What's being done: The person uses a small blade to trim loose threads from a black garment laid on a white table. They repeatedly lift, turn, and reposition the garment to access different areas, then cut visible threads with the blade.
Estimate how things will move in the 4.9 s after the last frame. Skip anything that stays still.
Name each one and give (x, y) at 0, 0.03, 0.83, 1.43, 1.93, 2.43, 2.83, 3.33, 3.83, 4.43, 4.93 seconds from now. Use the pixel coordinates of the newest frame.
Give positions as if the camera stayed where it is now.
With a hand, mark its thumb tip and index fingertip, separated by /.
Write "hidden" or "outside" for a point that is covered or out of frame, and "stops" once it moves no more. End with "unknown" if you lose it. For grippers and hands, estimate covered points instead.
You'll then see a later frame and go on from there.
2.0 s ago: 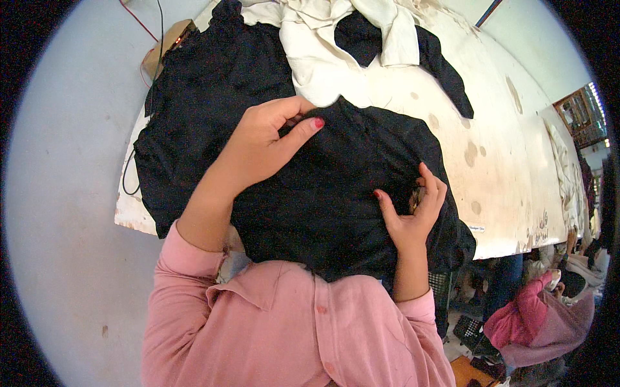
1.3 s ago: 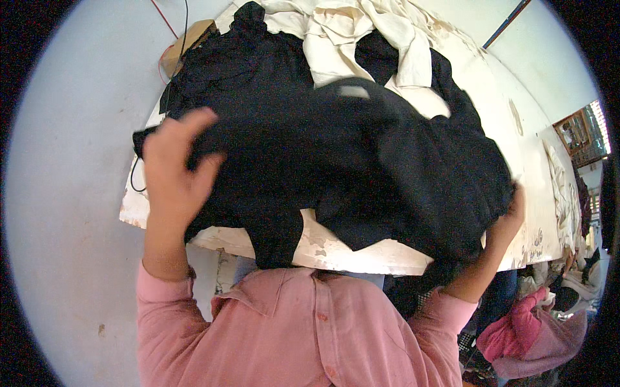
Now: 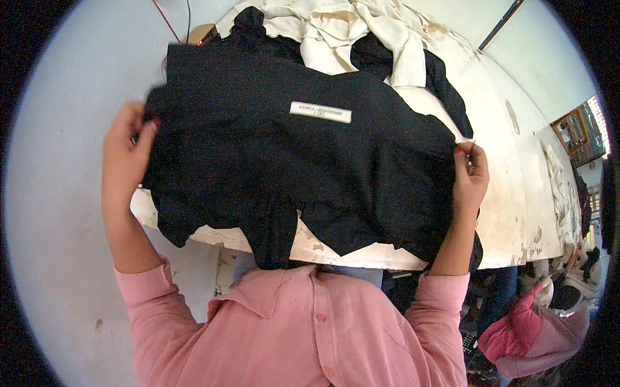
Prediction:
black garment with white label: (310, 155) (310, 156) (309, 202) (342, 196) (328, 170) (333, 170) (333, 177) (330, 207) (336, 199) stops
yellow-handled thread snips: hidden hidden (442, 200) (403, 203) (359, 207) (351, 201) (357, 202) (355, 205) (356, 202) stops
left hand: (151, 117)/(144, 114) (157, 134)/(149, 130) (175, 198)/(192, 190) (346, 207)/(335, 184) (336, 193)/(333, 191) (336, 191)/(333, 191) (332, 195)/(327, 193) (325, 186)/(320, 187) (334, 208)/(329, 208) stops
right hand: (455, 150)/(461, 139) (452, 154)/(457, 142) (436, 200)/(436, 192) (378, 199)/(380, 171) (357, 213)/(363, 188) (354, 208)/(354, 192) (357, 210)/(360, 189) (357, 213)/(358, 192) (357, 209)/(362, 189) (356, 209)/(359, 191) (358, 211)/(357, 192)

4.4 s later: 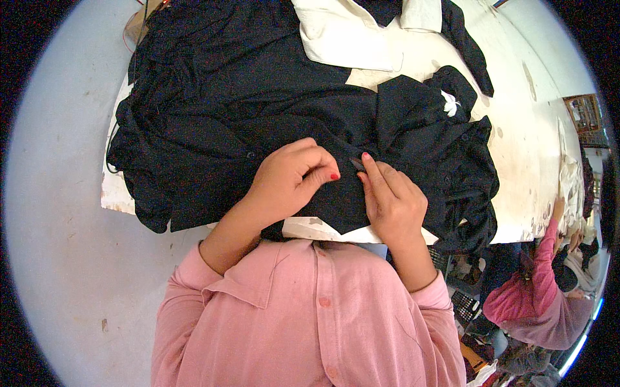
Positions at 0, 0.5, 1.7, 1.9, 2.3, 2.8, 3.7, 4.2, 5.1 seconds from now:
black garment with white label: (339, 163) (340, 164) (341, 166) (334, 173) (335, 177) (334, 188) (304, 174) (280, 177) (284, 187)
yellow-handled thread snips: (359, 165) (358, 165) (359, 168) (384, 165) (384, 171) (357, 180) (361, 177) (301, 167) (300, 172)
left hand: (333, 175)/(328, 174) (334, 179)/(327, 177) (332, 179)/(324, 178) (329, 156)/(331, 150) (340, 162)/(340, 152) (334, 166)/(331, 164) (250, 124)/(262, 130) (243, 116)/(257, 123) (280, 153)/(278, 154)
right hand: (361, 176)/(366, 154) (364, 177)/(364, 156) (363, 179)/(365, 158) (377, 172)/(383, 152) (375, 173)/(383, 147) (362, 189)/(362, 166) (355, 181)/(354, 161) (310, 175)/(305, 159) (309, 179)/(302, 164)

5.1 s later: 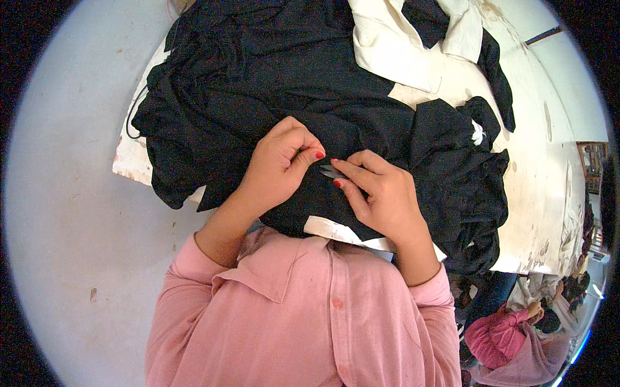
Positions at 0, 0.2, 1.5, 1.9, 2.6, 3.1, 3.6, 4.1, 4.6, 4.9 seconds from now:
black garment with white label: (315, 184) (312, 182) (294, 168) (292, 164) (294, 165) (296, 172) (298, 180) (296, 185) (292, 163) (291, 163)
yellow-handled thread snips: (333, 172) (332, 171) (370, 137) (363, 147) (329, 177) (341, 174) (332, 179) (325, 183) (330, 181) (332, 179)
left hand: (316, 150)/(314, 151) (310, 142)/(308, 143) (229, 181)/(211, 170) (287, 185)/(291, 160) (284, 155)/(305, 150) unknown
right hand: (340, 181)/(337, 165) (344, 179)/(341, 163) (336, 148)/(353, 116) (323, 144)/(329, 147) (335, 194)/(332, 156) (342, 188)/(341, 157) (337, 192)/(333, 163) (333, 195)/(326, 168) (337, 194)/(331, 167) (342, 194)/(339, 164)

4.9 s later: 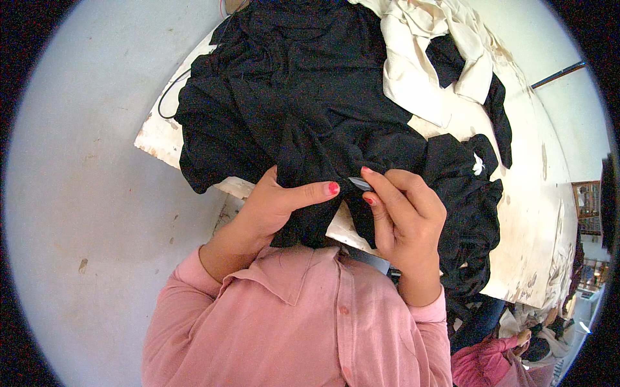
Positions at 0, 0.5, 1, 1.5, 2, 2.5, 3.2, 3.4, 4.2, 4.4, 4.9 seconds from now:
black garment with white label: (325, 166) (319, 172) (326, 167) (316, 152) (312, 151) (312, 154) (315, 156) (315, 153) (334, 177) (338, 173) (373, 177)
yellow-handled thread snips: (360, 184) (371, 210) (373, 203) (359, 182) (347, 178) (342, 177) (364, 194) (373, 189) (448, 229) (443, 223) (428, 207)
left hand: (336, 189)/(335, 166) (299, 149)/(317, 145) (310, 158)/(306, 143) (325, 176)/(321, 157) (324, 173)/(324, 159) (325, 177)/(325, 163) (322, 180)/(322, 163) (313, 166)/(312, 156) (170, 130)/(174, 94) (173, 135)/(169, 107) (279, 87)/(278, 71)
right hand: (365, 198)/(369, 171) (352, 203)/(365, 198) (361, 206)/(372, 197) (355, 195)/(364, 153) (350, 190)/(352, 159) (352, 187)/(349, 162) (348, 195)/(356, 163) (341, 202)/(366, 149) (430, 235)/(446, 208) (452, 226)/(456, 216) (480, 185)/(488, 185)

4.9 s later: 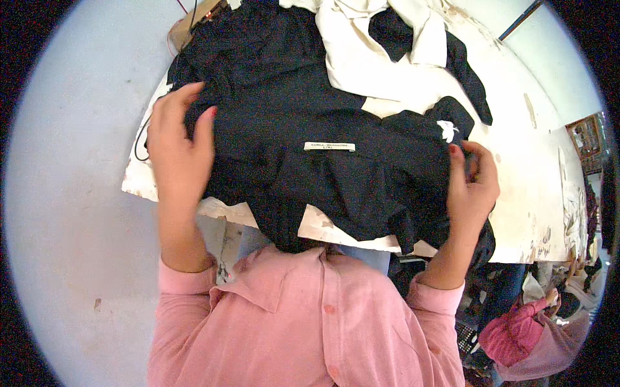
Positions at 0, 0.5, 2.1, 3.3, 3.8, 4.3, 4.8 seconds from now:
black garment with white label: (325, 169) (336, 183) (355, 184) (364, 194) (364, 195) (349, 184) (340, 184)
yellow-handled thread snips: (406, 186) (385, 173) (401, 172) (393, 181) (386, 179) (380, 182) (402, 177)
left hand: (218, 111)/(213, 97) (321, 172)/(325, 146) (363, 157)/(361, 158) (381, 160)/(375, 159) (380, 156)/(374, 157) (358, 118)/(361, 126) (319, 166)/(314, 131)
right hand: (454, 149)/(462, 146) (363, 191)/(383, 156) (399, 179)/(397, 158) (399, 189)/(395, 175) (391, 187)/(388, 177) (387, 189)/(382, 175) (387, 192)/(397, 163)

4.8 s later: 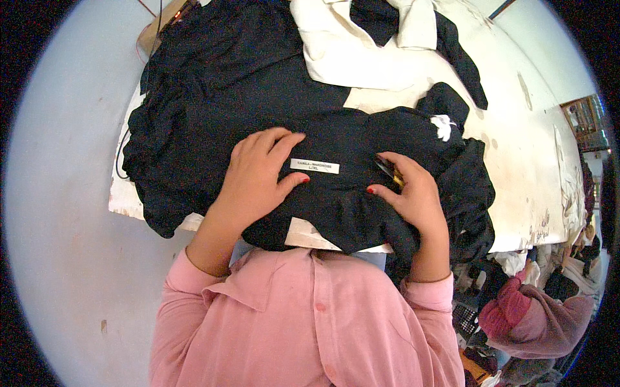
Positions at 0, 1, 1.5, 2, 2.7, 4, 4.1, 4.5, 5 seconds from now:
black garment with white label: (325, 184) (311, 183) (315, 185) (323, 185) (270, 182) (286, 181) (285, 181) (272, 191) (276, 195)
yellow-handled thread snips: (390, 171) (379, 145) (342, 170) (363, 157) (359, 162) (333, 160) (341, 174) (305, 168) (289, 176)
left hand: (300, 168)/(292, 131) (276, 126)/(277, 115) (306, 167)/(306, 162) (321, 165)/(316, 160) (182, 157)/(177, 152) (273, 186)/(245, 119) (266, 181)/(238, 122) (252, 176)/(252, 150) (261, 185)/(259, 155)
right hand: (375, 188)/(384, 156) (357, 156)/(356, 147) (340, 178)/(341, 164) (346, 159)/(349, 159) (355, 170)/(361, 162) (308, 157)/(297, 159) (311, 176)/(296, 165) (304, 183)/(302, 143) (298, 189)/(287, 161)

